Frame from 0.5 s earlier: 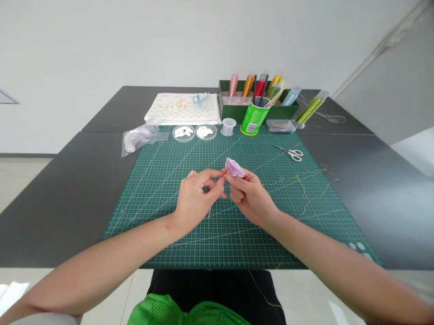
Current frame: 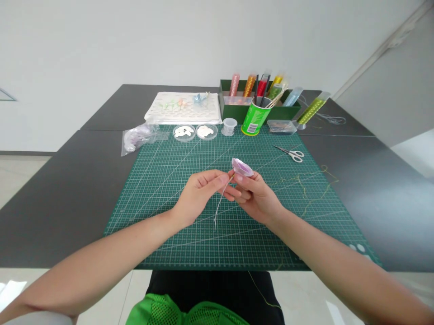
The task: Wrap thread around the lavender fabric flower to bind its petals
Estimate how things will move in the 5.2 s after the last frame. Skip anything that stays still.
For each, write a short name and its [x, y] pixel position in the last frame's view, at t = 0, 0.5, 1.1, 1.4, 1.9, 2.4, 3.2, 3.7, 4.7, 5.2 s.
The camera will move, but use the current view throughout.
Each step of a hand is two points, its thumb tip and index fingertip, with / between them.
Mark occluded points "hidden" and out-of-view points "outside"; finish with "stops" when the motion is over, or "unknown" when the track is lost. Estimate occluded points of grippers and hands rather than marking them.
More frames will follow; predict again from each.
lavender fabric flower on wire stem: [241, 168] [242, 172] [226, 158] [227, 159] [248, 200] [248, 190] [233, 174] [250, 208] [235, 171] [232, 167]
thin yellow-green thread: [233, 177] [235, 180] [230, 177] [233, 187] [235, 175] [231, 182] [243, 198] [237, 183] [234, 195] [242, 212]
left hand: [233, 177]/[235, 189] [236, 182]/[232, 190] [217, 169]/[217, 178] [219, 170]/[218, 178] [233, 202]/[230, 209] [234, 195]/[229, 204] [223, 182]/[219, 188] [234, 215]/[230, 220] [225, 180]/[221, 187] [223, 176]/[220, 184]
right hand: [235, 175]/[229, 178] [234, 180]/[232, 184] [232, 178]/[233, 181] [237, 191]/[234, 194] [241, 174]/[235, 175] [231, 181]/[226, 183] [252, 201]/[244, 201] [245, 181]/[237, 180] [241, 197]/[235, 201] [255, 219]/[244, 220]

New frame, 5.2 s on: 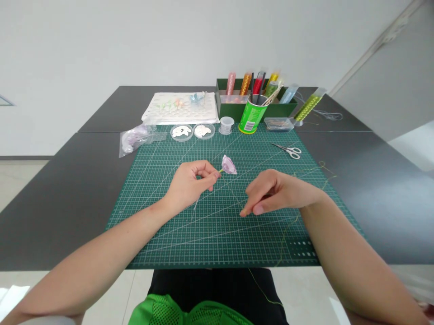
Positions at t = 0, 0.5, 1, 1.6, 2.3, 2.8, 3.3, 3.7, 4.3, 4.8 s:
lavender fabric flower on wire stem: [229, 165] [245, 204] [248, 199] [232, 164] [218, 149] [222, 154] [228, 164] [245, 197] [236, 172] [223, 158]
thin yellow-green thread: [239, 209] [233, 181] [223, 180] [229, 193] [252, 166] [222, 177] [227, 185] [233, 171] [227, 175] [228, 200]
left hand: [219, 174]/[217, 182] [232, 209]/[227, 216] [233, 205]/[226, 213] [221, 172]/[222, 178] [207, 160]/[214, 162] [212, 164]/[217, 167] [218, 171]/[217, 179] [228, 198]/[227, 207] [220, 176]/[220, 184] [209, 163]/[209, 171]
right hand: [252, 216]/[241, 217] [240, 180]/[233, 178] [227, 181]/[221, 180] [236, 197]/[229, 197] [249, 150]/[251, 159] [225, 176]/[214, 177] [235, 191]/[224, 193] [238, 169]/[232, 169] [225, 179]/[227, 185] [234, 202]/[228, 206]

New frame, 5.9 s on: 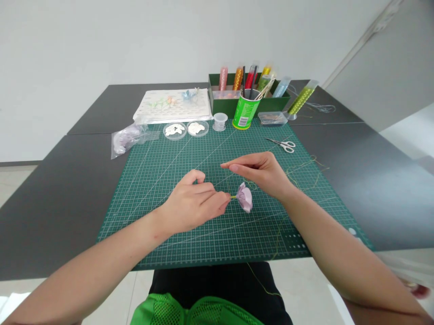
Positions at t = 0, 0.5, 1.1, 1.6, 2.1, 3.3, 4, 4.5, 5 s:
lavender fabric flower on wire stem: [244, 198] [238, 189] [244, 202] [232, 175] [228, 166] [225, 166] [229, 165] [231, 158] [232, 161]
thin yellow-green thread: [222, 170] [232, 190] [225, 174] [223, 177] [221, 195] [217, 174] [218, 171] [223, 168] [224, 172]
left hand: [226, 195]/[222, 200] [220, 192]/[218, 200] [225, 199]/[222, 207] [214, 178]/[214, 186] [214, 173]/[217, 176] [211, 174]/[213, 180] [212, 172]/[210, 180] [219, 178]/[219, 178] [226, 177]/[225, 182]
right hand: [227, 168]/[222, 166] [243, 193]/[235, 191] [233, 172]/[226, 172] [223, 179]/[219, 182] [228, 199]/[222, 203] [215, 177]/[205, 172] [216, 172]/[219, 175] [222, 168]/[219, 170] [222, 171]/[219, 175]

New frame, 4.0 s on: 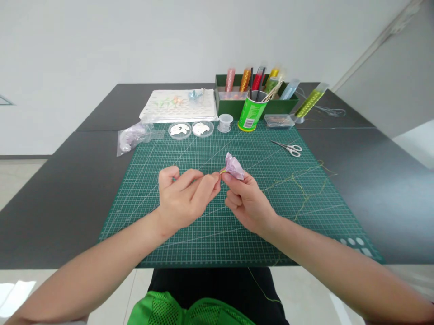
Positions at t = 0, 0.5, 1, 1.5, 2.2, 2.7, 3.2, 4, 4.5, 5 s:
lavender fabric flower on wire stem: [234, 167] [236, 160] [237, 164] [223, 151] [231, 173] [246, 195] [241, 181] [225, 161] [245, 200] [252, 204]
thin yellow-green thread: [223, 173] [228, 170] [229, 175] [225, 171] [233, 184] [231, 170] [227, 181] [231, 209] [235, 192] [227, 171]
left hand: [216, 173]/[214, 181] [224, 181]/[223, 181] [231, 180]/[230, 185] [214, 166]/[216, 171] [215, 176]/[216, 183] [227, 194]/[226, 202] [222, 184]/[221, 193] [210, 168]/[210, 177] [227, 203]/[227, 208] [229, 206]/[229, 216]
right hand: [221, 174]/[223, 177] [227, 171]/[224, 172] [227, 173]/[224, 178] [226, 170]/[229, 176] [240, 182]/[234, 183] [237, 169]/[232, 169] [226, 181]/[225, 184] [242, 215]/[231, 215] [246, 194]/[237, 190] [232, 172]/[226, 169]

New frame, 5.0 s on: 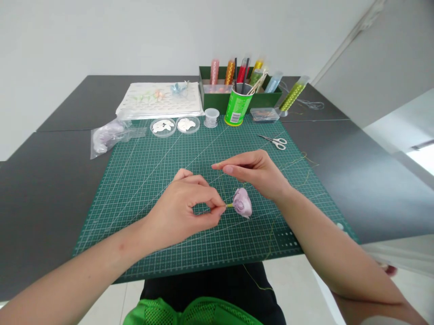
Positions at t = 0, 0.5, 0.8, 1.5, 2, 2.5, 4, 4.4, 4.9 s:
lavender fabric flower on wire stem: [241, 203] [230, 179] [213, 158] [214, 162] [206, 154] [217, 163] [220, 161] [203, 149] [230, 185]
thin yellow-green thread: [214, 170] [211, 180] [209, 187] [205, 189] [225, 166] [206, 173] [212, 172] [206, 176] [224, 171]
left hand: [218, 207]/[218, 218] [211, 187]/[209, 199] [198, 169]/[197, 181] [197, 167]/[201, 170] [188, 162]/[195, 166] [199, 170]/[202, 174] [212, 177]/[211, 184] [193, 162]/[193, 172] [210, 189]/[212, 196]
right hand: [220, 170]/[213, 167] [214, 182]/[209, 182] [217, 193]/[208, 192] [217, 194]/[205, 194] [224, 155]/[227, 157] [205, 176]/[198, 155] [211, 172]/[207, 173] [209, 178]/[208, 181] [229, 171]/[227, 170]

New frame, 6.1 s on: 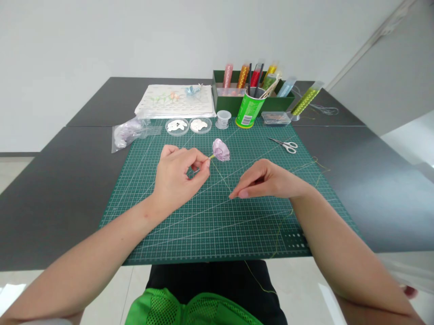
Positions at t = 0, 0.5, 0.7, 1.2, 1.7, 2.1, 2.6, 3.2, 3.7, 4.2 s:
lavender fabric flower on wire stem: [220, 151] [235, 182] [241, 192] [247, 194] [229, 159] [229, 161] [226, 159] [231, 171] [236, 175] [240, 186]
thin yellow-green thread: [229, 194] [237, 178] [232, 171] [223, 170] [222, 184] [224, 187] [220, 186] [236, 189] [244, 226] [239, 180]
left hand: [205, 161]/[206, 170] [219, 186]/[218, 193] [224, 195]/[221, 203] [227, 197]/[223, 206] [212, 169]/[213, 177] [213, 166]/[215, 171] [209, 164]/[211, 170] [214, 174]/[214, 181] [218, 177]/[218, 186] [223, 185]/[219, 193]
right hand: [236, 196]/[229, 200] [245, 181]/[240, 176] [239, 171]/[235, 168] [227, 169]/[223, 168] [229, 189]/[222, 187] [232, 192]/[224, 188] [225, 187]/[219, 191] [247, 194]/[236, 191] [256, 229]/[244, 234] [254, 181]/[241, 181]

